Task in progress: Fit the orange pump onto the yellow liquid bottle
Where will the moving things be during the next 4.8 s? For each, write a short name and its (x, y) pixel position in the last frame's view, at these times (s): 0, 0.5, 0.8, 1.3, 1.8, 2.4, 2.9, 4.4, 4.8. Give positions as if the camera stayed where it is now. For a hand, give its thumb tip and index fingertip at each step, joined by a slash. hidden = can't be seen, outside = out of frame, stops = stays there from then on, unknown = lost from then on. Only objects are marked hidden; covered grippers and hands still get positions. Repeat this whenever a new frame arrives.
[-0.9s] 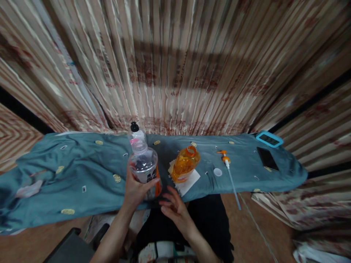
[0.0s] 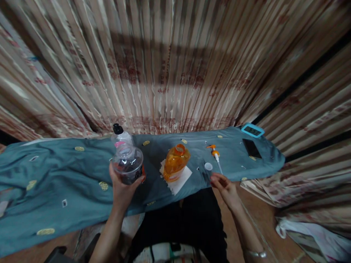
orange pump with tube: (216, 156) (216, 156) (224, 156) (242, 120) (243, 98) (187, 138) (180, 141) (184, 141) (184, 142)
right hand: (211, 176)/(211, 175) (212, 159)/(217, 160) (222, 157)/(224, 159) (245, 118)/(238, 119) (227, 108)/(224, 105) (175, 154)/(175, 146) (180, 156)/(184, 142) (178, 159)/(175, 147) (178, 159)/(176, 149)

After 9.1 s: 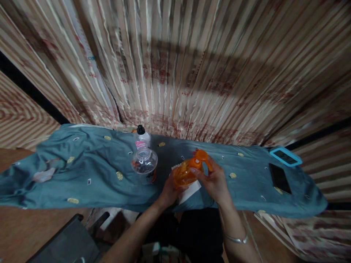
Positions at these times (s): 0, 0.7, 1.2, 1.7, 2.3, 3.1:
white tissue: (190, 191) (190, 191) (190, 191) (185, 194) (210, 189) (195, 180)
right hand: (188, 168)/(191, 158) (188, 168)/(189, 159) (206, 178)/(204, 170) (190, 183)/(192, 187) (216, 184)/(212, 183) (190, 173)/(189, 159)

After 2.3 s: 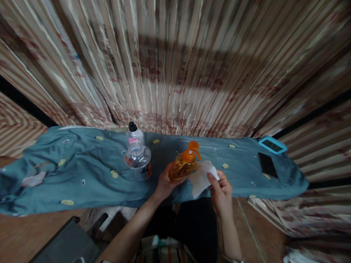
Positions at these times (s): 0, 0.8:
white tissue: (202, 178) (187, 170)
right hand: (207, 173)/(204, 174) (182, 165)/(181, 152)

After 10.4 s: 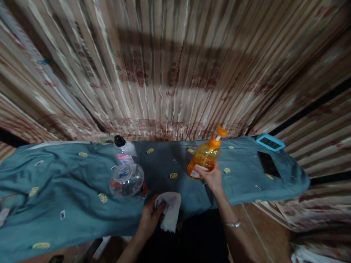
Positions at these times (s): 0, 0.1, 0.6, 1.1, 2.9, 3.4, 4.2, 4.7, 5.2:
orange pump with tube: (218, 137) (219, 131) (229, 129) stops
yellow liquid bottle: (202, 159) (206, 153) (211, 146) stops
white tissue: (170, 209) (171, 206) (172, 200) (166, 213) (150, 195) stops
small pink-labelled bottle with black cap: (124, 150) (124, 150) (124, 150) (124, 150) hidden (175, 180) (174, 192) (170, 194) (170, 194)
left hand: (168, 200)/(165, 203) (169, 199)/(166, 202) (167, 197)/(164, 205) (180, 204)/(177, 220) (122, 198)/(124, 189) (120, 217)/(123, 213) (179, 203)/(166, 181) (176, 201)/(167, 182) (175, 201)/(167, 182)
right hand: (194, 166)/(205, 160) (198, 158)/(209, 153) (203, 154)/(211, 147) (189, 207)/(185, 186) unknown

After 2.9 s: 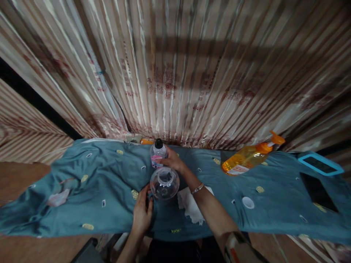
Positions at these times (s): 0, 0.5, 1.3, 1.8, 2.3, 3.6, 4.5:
small pink-labelled bottle with black cap: hidden (210, 190) (203, 202) stops
left hand: (150, 196)/(151, 188) (150, 215)/(150, 211) (207, 214)/(192, 188) (204, 212)/(193, 189) stops

